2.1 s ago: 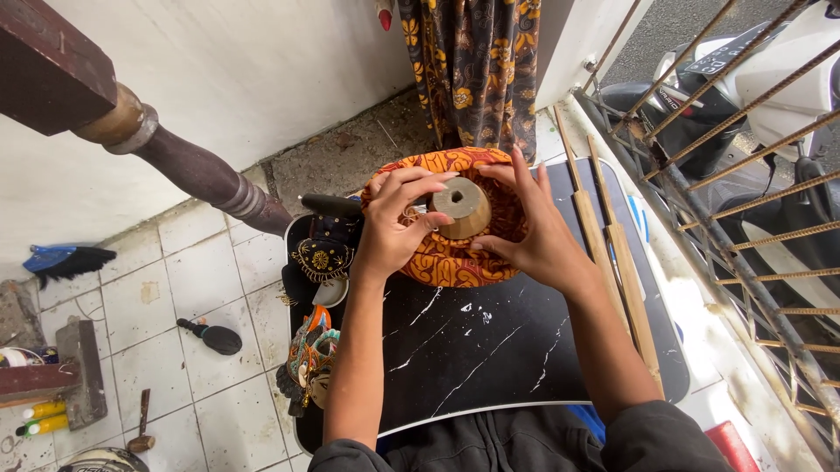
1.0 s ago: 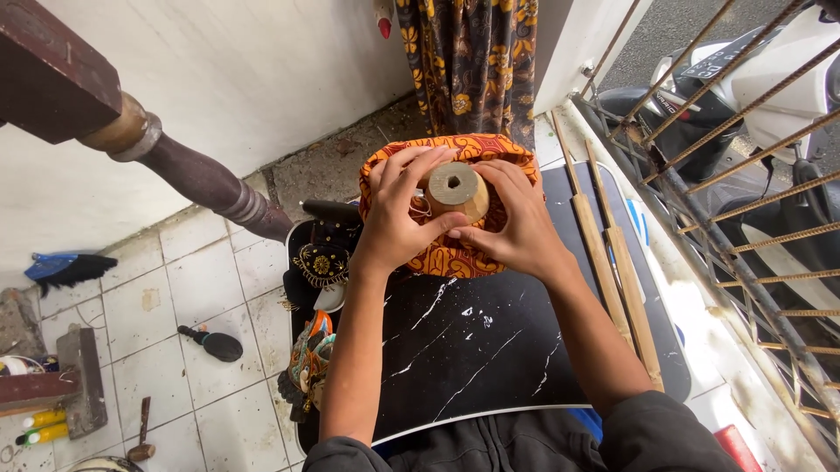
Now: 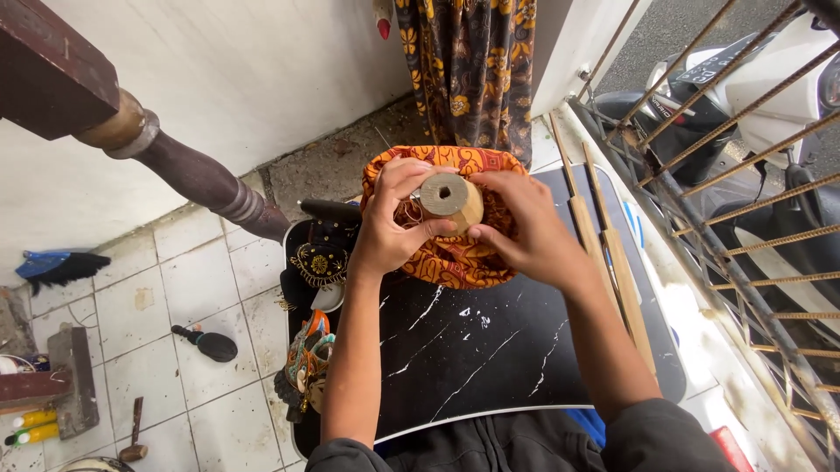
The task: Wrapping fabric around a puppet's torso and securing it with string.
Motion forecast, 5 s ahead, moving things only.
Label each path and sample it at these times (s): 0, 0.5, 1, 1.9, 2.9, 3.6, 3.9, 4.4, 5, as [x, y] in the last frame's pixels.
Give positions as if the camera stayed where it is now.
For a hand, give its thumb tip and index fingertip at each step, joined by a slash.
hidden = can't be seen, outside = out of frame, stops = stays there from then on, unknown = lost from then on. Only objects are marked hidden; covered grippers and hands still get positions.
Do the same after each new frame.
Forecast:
wooden puppet torso: [450, 201] [451, 190] [456, 202] [490, 207] [492, 214] [492, 215] [495, 218] [495, 205] [471, 195]
orange batik fabric: [449, 228] [449, 223] [446, 228] [469, 227] [476, 230] [482, 222] [486, 222] [477, 223] [458, 221]
thin white string: [409, 214] [409, 214] [409, 214] [423, 230] [450, 227] [466, 223] [465, 220] [461, 232] [451, 243]
left hand: [456, 227]/[426, 175] [458, 211]/[424, 163] [471, 224]/[439, 172] [414, 249]/[411, 248] [449, 240]/[444, 238] [463, 239]/[458, 235] [457, 237]/[455, 236] [452, 251]/[449, 252] [451, 252]/[447, 254]
right hand: [471, 231]/[469, 179] [449, 236]/[477, 164] [447, 250]/[474, 170] [484, 241]/[488, 185] [502, 242]/[485, 191] [488, 239]/[492, 225] [495, 235]/[500, 229] [483, 223]/[502, 182] [481, 214]/[491, 168]

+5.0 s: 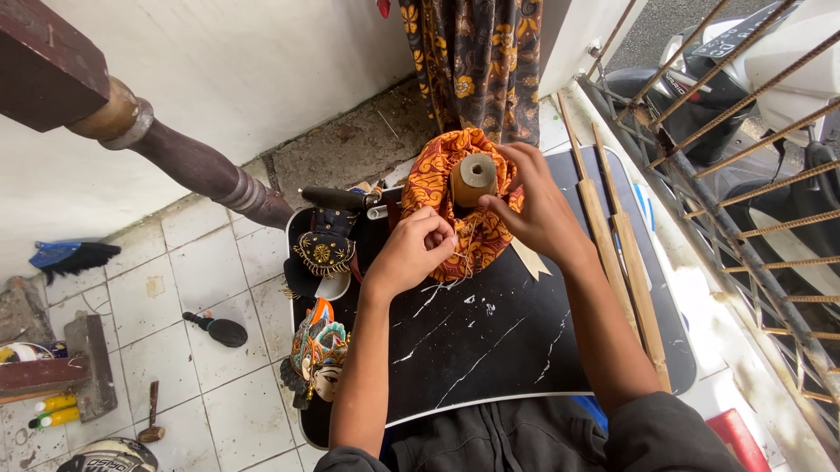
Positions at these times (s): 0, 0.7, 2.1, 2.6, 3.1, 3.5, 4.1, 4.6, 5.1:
thin white string: [453, 231] [466, 243] [459, 211] [456, 211] [456, 209] [452, 210] [453, 204] [440, 207] [442, 210]
left hand: [454, 239]/[451, 241] [432, 221]/[432, 226] [441, 207]/[437, 211] [427, 213]/[423, 217] [431, 206]/[421, 208] [438, 209]/[428, 215] [428, 200]/[424, 208] [419, 216]/[405, 213] [421, 208]/[397, 163]
right hand: [484, 199]/[496, 151] [494, 221]/[493, 236] [490, 214]/[490, 217] [511, 204]/[511, 209] [504, 206]/[501, 195] [484, 209]/[489, 204] [496, 198]/[498, 203] [494, 203]/[499, 204] [477, 209]/[472, 190]

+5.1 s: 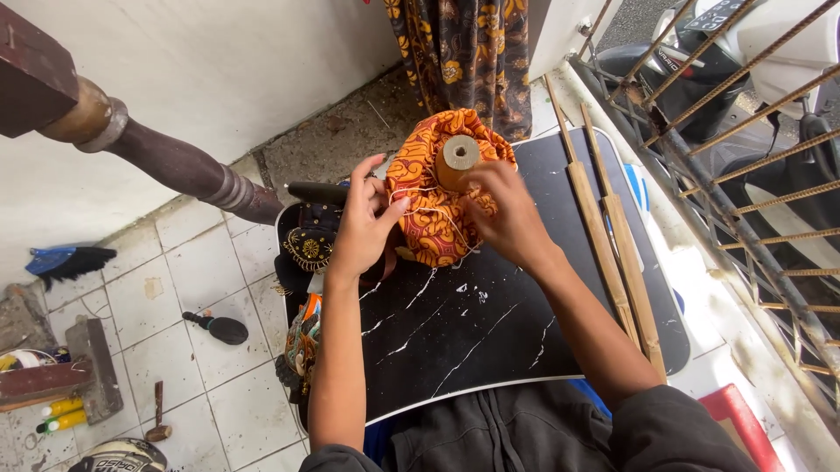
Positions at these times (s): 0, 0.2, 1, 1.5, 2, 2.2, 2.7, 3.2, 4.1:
thin white string: [428, 203] [424, 207] [421, 214] [436, 216] [445, 224] [446, 225] [449, 209] [448, 205] [453, 195]
left hand: [406, 202]/[380, 157] [405, 213]/[384, 163] [400, 228]/[392, 196] [419, 247]/[398, 202] [422, 268]/[404, 200] [426, 246]/[406, 206] [434, 222]/[409, 199] [442, 261]/[406, 195] [426, 177]/[417, 191]
right hand: [463, 201]/[457, 182] [455, 189]/[456, 141] [456, 187]/[467, 132] [493, 212]/[507, 192] [494, 214]/[499, 212] [489, 216]/[490, 218] [470, 228]/[495, 203] [480, 237]/[491, 220] [476, 192]/[478, 194]

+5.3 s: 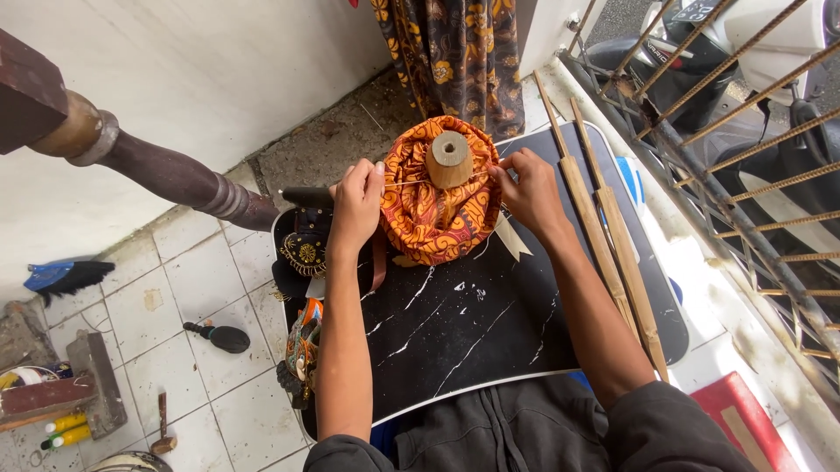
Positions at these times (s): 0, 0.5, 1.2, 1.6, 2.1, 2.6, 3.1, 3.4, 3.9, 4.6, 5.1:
thin white string: [433, 182] [463, 204] [460, 199] [461, 195] [456, 199] [462, 191] [465, 195] [465, 202] [483, 187] [485, 163] [480, 148]
left hand: [381, 166]/[379, 190] [449, 219]/[439, 232] [463, 207]/[458, 222] [463, 207]/[451, 178] [462, 212]/[454, 172] [440, 192]/[447, 182] [453, 211]/[463, 197] [466, 209]/[480, 189] [486, 185]/[501, 168] [466, 132]/[469, 114] [475, 188]/[487, 164]
right hand: [493, 169]/[499, 174] [474, 199]/[472, 203] [456, 211]/[451, 200] [462, 198]/[453, 200] [470, 194]/[462, 203] [470, 195]/[463, 197] [469, 202]/[457, 192] [455, 218]/[449, 205] [469, 203]/[463, 210] [482, 186]/[475, 207] [498, 188]/[486, 202]

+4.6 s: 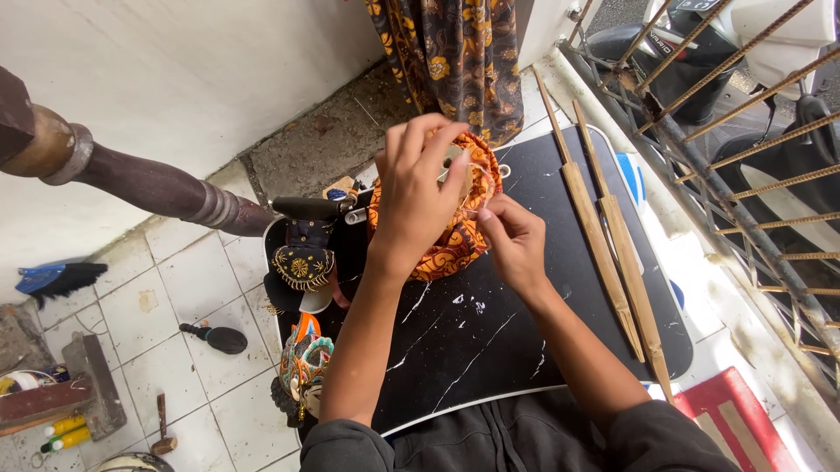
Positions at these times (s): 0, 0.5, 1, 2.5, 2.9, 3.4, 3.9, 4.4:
thin white string: [483, 184] [478, 167] [484, 164] [457, 214] [443, 221] [438, 205] [453, 205] [451, 202]
left hand: [463, 153]/[466, 134] [473, 211]/[485, 185] [470, 218]/[483, 206] [457, 227]/[465, 197] [408, 223]/[417, 199] [352, 225]/[341, 197] [443, 217]/[436, 211] [434, 210]/[432, 216]
right hand: [480, 206]/[473, 227] [498, 207]/[484, 221] [503, 203]/[490, 215] [479, 232]/[477, 252] [477, 217]/[472, 222] [500, 195]/[508, 172] [468, 210]/[472, 208] [470, 198]/[471, 202]

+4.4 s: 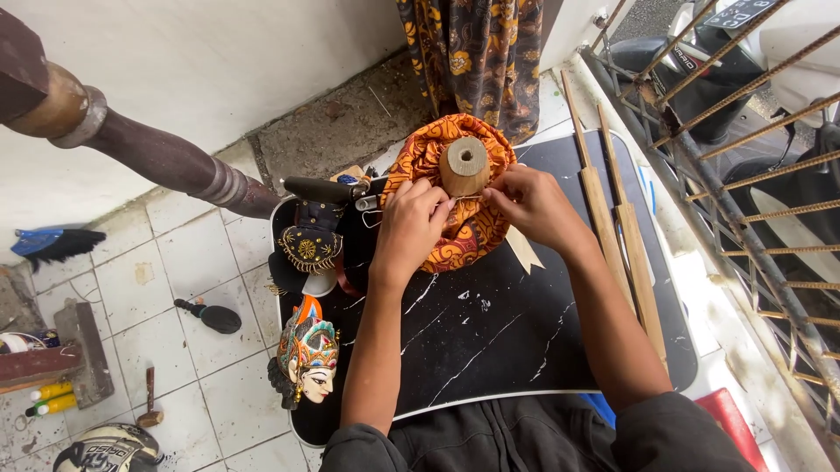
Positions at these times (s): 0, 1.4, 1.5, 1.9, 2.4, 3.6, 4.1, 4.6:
left hand: [450, 203]/[446, 210] [436, 207]/[431, 215] [441, 207]/[433, 214] [428, 201]/[424, 208] [434, 209]/[423, 215] [455, 206]/[466, 194] [469, 210]/[474, 212] [465, 210]/[450, 213]
right hand: [488, 194]/[488, 198] [494, 191]/[493, 191] [491, 189]/[489, 188] [496, 190]/[498, 193] [497, 196]/[502, 202] [480, 202]/[470, 193] [478, 198]/[479, 194] [477, 202]/[473, 197]

